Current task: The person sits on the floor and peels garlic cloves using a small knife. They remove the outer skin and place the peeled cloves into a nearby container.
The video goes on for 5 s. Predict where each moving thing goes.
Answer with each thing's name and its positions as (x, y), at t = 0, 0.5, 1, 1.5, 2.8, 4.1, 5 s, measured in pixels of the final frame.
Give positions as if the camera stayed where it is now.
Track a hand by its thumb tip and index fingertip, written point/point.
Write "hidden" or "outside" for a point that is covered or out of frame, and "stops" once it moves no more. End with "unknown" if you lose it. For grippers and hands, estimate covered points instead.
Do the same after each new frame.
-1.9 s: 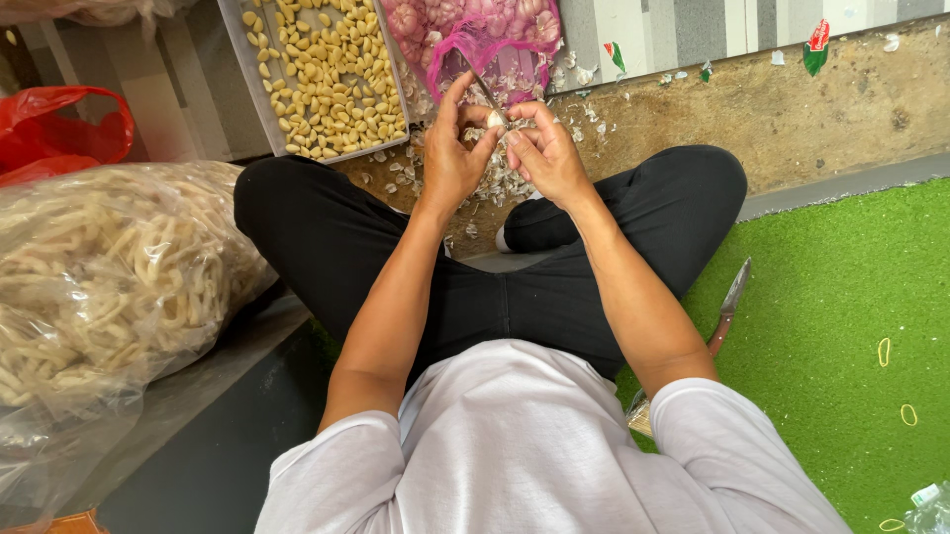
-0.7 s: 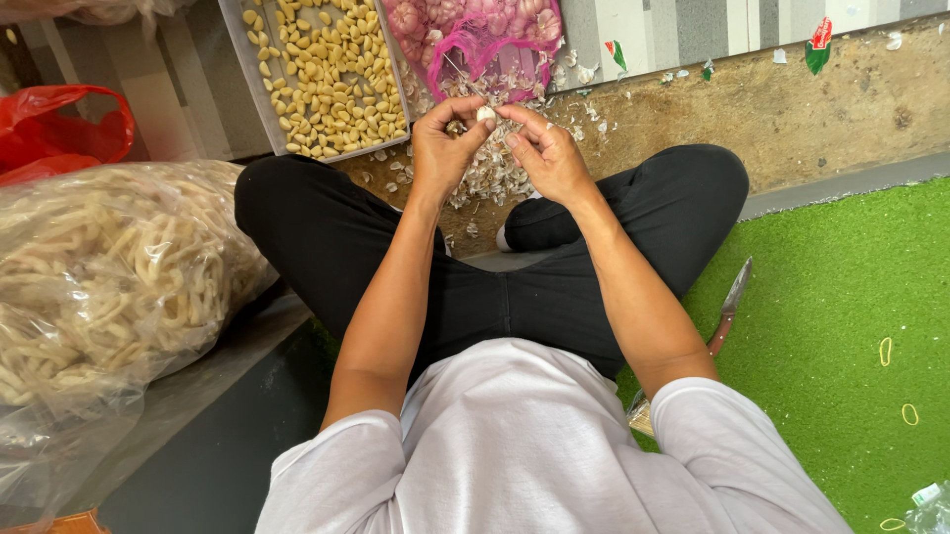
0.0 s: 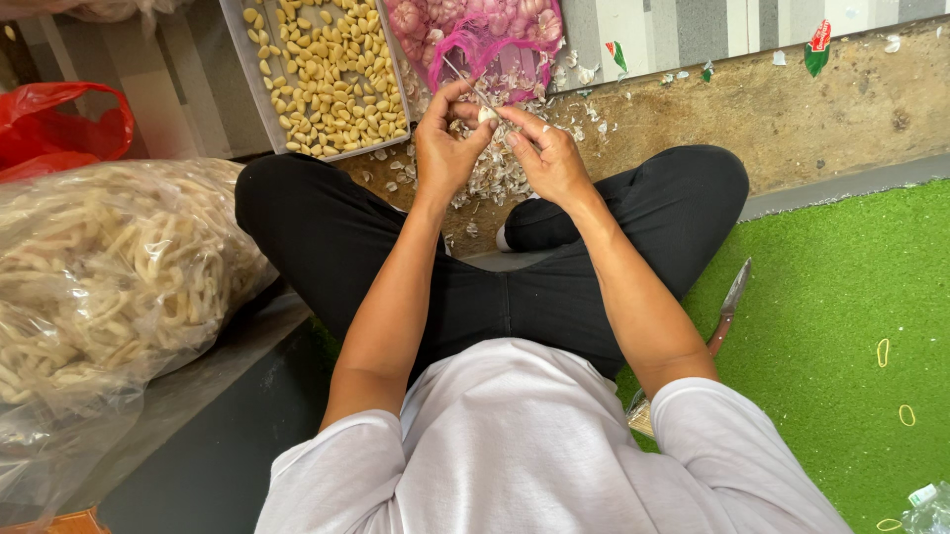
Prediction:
left hand: (492, 123)/(472, 83) (493, 120)/(473, 84) (488, 116)/(474, 87) (486, 118)/(474, 89) (488, 119)/(484, 99) (492, 119)/(489, 98) (490, 116)/(485, 109)

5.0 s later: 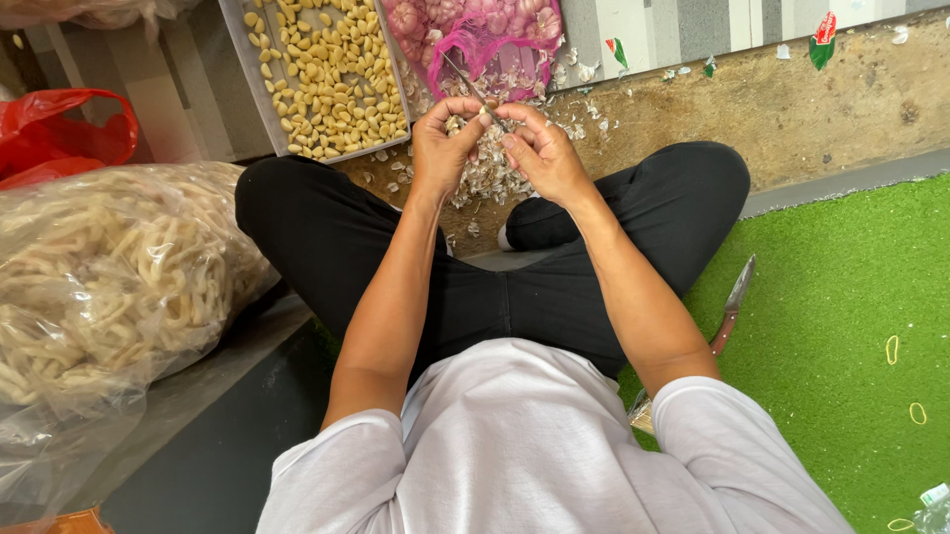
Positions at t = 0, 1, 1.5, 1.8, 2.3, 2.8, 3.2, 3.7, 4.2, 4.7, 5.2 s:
small white-handled knife: (500, 117) (524, 122) (509, 125) (512, 122) (505, 122) (510, 127) (507, 126) stops
right hand: (504, 141)/(495, 114) (532, 130)/(514, 110) (513, 140)/(508, 100) (516, 134)/(502, 107) (510, 139)/(500, 111) (515, 137)/(503, 117) (513, 142)/(504, 112) (513, 141)/(505, 106) (508, 139)/(502, 106) (505, 140)/(498, 109) (504, 137)/(501, 99)

